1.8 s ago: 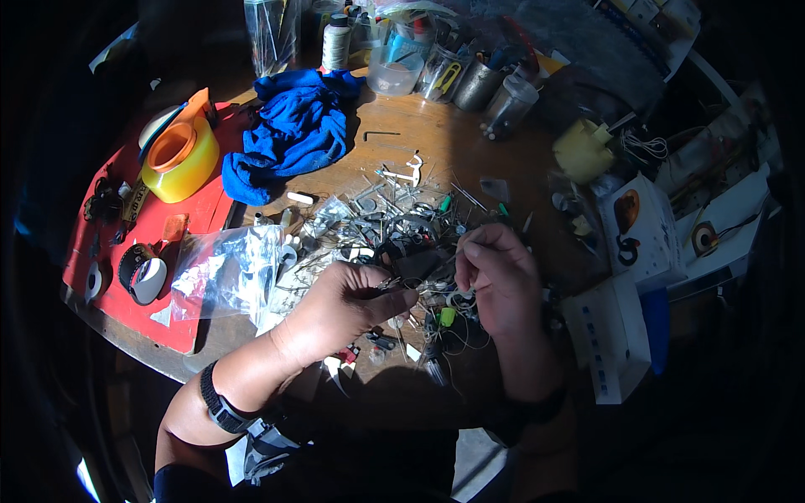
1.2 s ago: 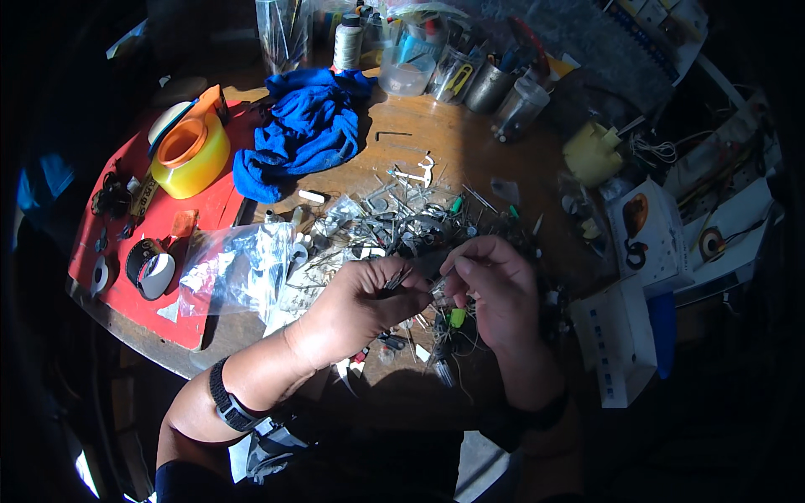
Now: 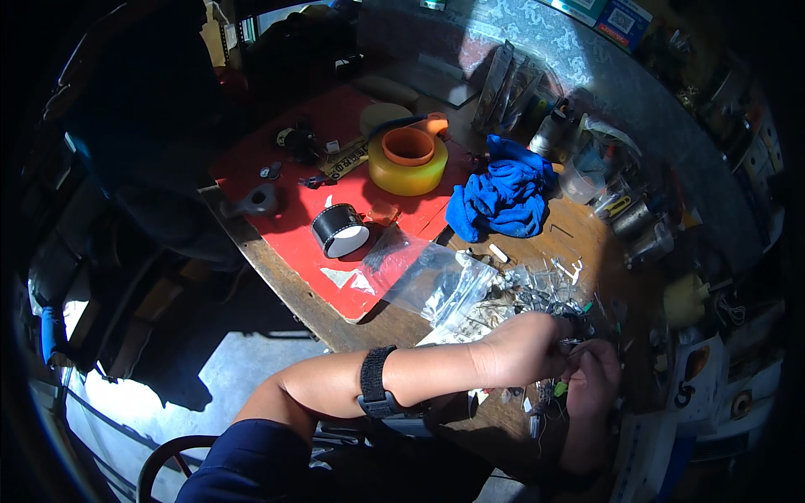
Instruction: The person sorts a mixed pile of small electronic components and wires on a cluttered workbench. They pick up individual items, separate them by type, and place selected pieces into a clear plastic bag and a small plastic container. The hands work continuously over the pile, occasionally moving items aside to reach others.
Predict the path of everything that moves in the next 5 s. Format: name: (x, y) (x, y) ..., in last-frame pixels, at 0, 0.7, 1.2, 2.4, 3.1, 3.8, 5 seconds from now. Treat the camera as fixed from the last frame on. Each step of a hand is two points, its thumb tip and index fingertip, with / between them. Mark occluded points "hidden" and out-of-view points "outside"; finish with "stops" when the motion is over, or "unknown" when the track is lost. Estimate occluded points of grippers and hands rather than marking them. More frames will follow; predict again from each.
small silver metal connector: (567, 346) (344, 151) stops
left hand: (562, 360)/(558, 350) (348, 179)/(346, 179) (554, 296)/(556, 301) (552, 310)/(536, 337) (552, 310)/(540, 335) (554, 306)/(541, 335) (544, 312)/(542, 328)
right hand: (585, 356)/(584, 344) (527, 392)/(538, 387) (534, 398)/(540, 398) (544, 413)/(549, 404) (550, 410)/(552, 405) (552, 405)/(556, 401) (524, 391)/(534, 384)

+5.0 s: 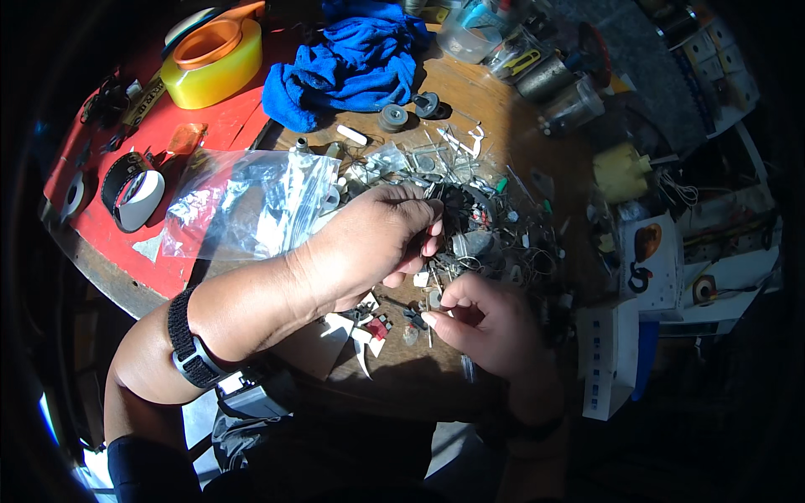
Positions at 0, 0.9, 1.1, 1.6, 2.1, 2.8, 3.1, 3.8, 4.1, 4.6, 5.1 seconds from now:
bundle of metal pins: hidden hidden hidden hidden hidden hidden (448, 258) (436, 215) (445, 246) (443, 240) (440, 234)
short black rod: (398, 304) (421, 308) (421, 316) stops
left hand: (436, 206)/(438, 232) (438, 173)/(414, 226) (441, 179)/(418, 231) (443, 180)/(410, 232) (445, 183)/(428, 235) (472, 262)/(455, 274) (480, 265)/(458, 287) (467, 228)/(441, 253) (480, 259)/(453, 268) (442, 195)/(431, 230) (450, 212)/(438, 242)
right hand: (439, 319)/(450, 308) (460, 329)/(465, 320) (459, 331)/(466, 323) (462, 326)/(470, 316) (470, 326)/(480, 321) (477, 314)/(484, 308) (457, 295)/(459, 277) (458, 299)/(465, 294) (455, 282)/(462, 276) (450, 279)/(454, 269) (455, 306)/(467, 300)

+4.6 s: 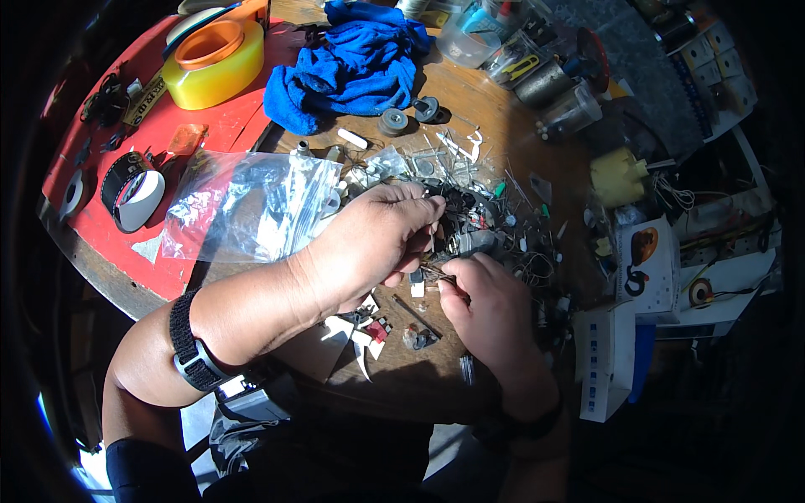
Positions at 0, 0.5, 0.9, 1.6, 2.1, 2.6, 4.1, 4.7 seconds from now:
bundle of metal pins: (442, 244) (440, 238) (438, 234) (437, 235) (426, 216) (432, 221) (395, 216) (437, 229)
left hand: (442, 199)/(430, 234) (450, 216)/(437, 246) (456, 249)/(455, 263) (454, 272)/(446, 264) (453, 249)/(447, 250) (454, 257)/(450, 252) (398, 169)/(408, 192) (456, 230)/(452, 254)
right hand: (448, 283)/(453, 273) (453, 309)/(465, 303) (468, 292)/(472, 287) (462, 282)/(460, 262) (472, 278)/(466, 262) (469, 278)/(449, 273) (449, 284)/(461, 283) (455, 272)/(450, 278)

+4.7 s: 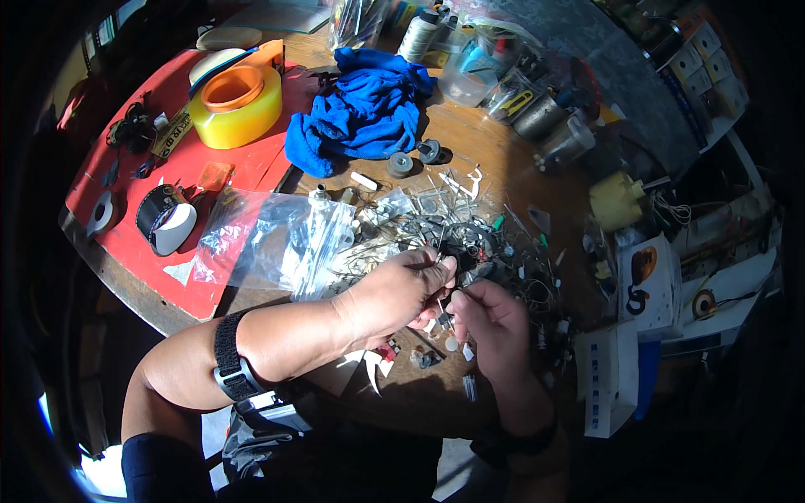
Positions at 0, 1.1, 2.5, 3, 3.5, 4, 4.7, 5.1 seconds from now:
clear plastic zip bag: (273, 241) (273, 241) (279, 220) (278, 228) (296, 222) (280, 204) (266, 175) (297, 213)
left hand: (456, 262)/(453, 283) (463, 264)/(470, 276) (310, 270)/(296, 259) (294, 290)/(284, 283) (268, 218)/(260, 213) (260, 181)/(255, 188) (280, 158)/(262, 160) (468, 343)/(467, 334)
right hand: (456, 299)/(452, 305) (447, 317)/(449, 284) (433, 273)/(417, 281) (328, 260)/(319, 273) (367, 228)/(346, 214) (537, 282)/(528, 277) (552, 297)/(545, 290) (528, 371)/(534, 365)

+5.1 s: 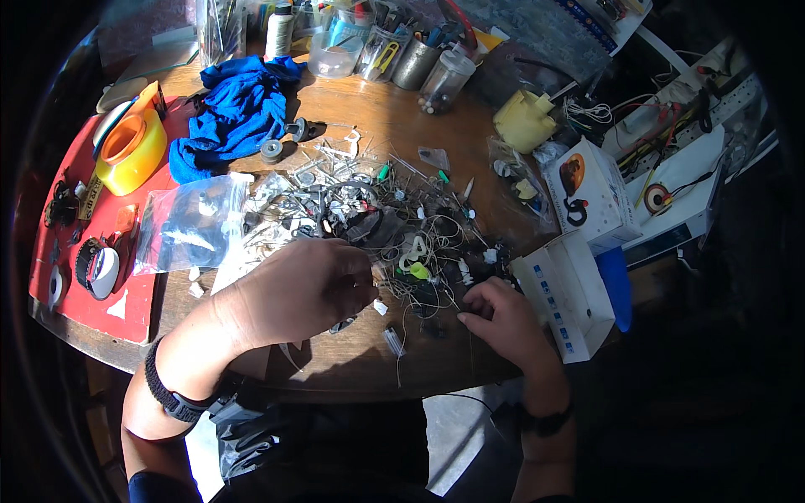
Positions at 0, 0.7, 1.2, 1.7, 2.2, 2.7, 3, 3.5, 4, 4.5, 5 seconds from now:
small bunch of thin metal needles: hidden hidden (373, 266) (367, 265) (367, 268) (369, 271) (371, 272) (373, 275) (377, 279) (365, 279) (353, 250)
left hand: (362, 295)/(362, 286) (380, 298)/(385, 301) (364, 271)/(369, 289) (358, 264)/(361, 282) (361, 267)/(361, 284) (362, 269)/(362, 286) (365, 270)/(364, 288) (368, 272)/(367, 293) (380, 276)/(388, 292) (364, 263)/(378, 269) (359, 253)/(368, 263)
right hand: (466, 312)/(472, 304) (466, 326)/(470, 318) (466, 304)/(465, 296) (493, 308)/(492, 303) (505, 303)/(504, 291) (490, 320)/(488, 316) (496, 310)/(498, 304) (491, 313)/(491, 306) (417, 279)/(416, 278) (373, 258)/(366, 251) (513, 291)/(509, 283)

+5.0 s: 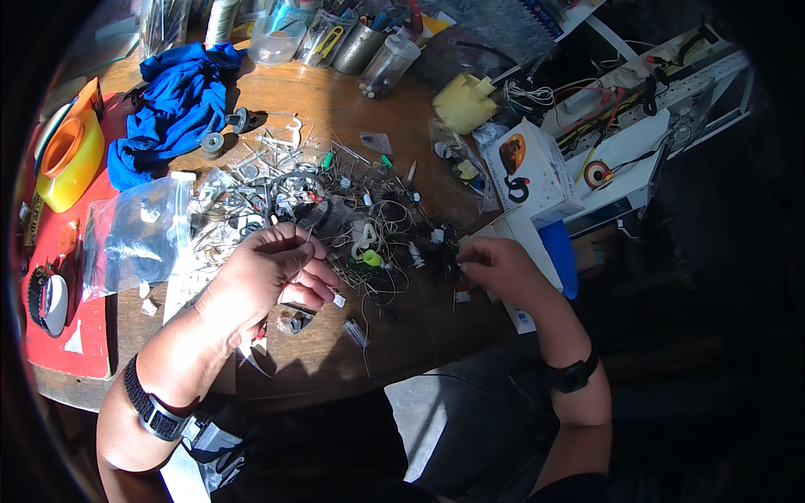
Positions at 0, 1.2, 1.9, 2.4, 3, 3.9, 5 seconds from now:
small bunch of thin metal needles: (306, 244) (306, 251) (323, 276) (306, 252) (301, 252) (314, 283) (287, 273)
left hand: (312, 247)/(322, 256) (307, 253)/(317, 261) (325, 252)/(343, 281) (307, 237)/(319, 255) (302, 238)/(315, 254) (319, 246)/(333, 273) (302, 240)/(306, 258)
right hand: (464, 270)/(460, 263) (466, 290)/(468, 285) (385, 296)/(387, 294) (444, 275)/(445, 273) (451, 303)/(457, 297) (331, 283)/(333, 285) (471, 280)/(474, 275)

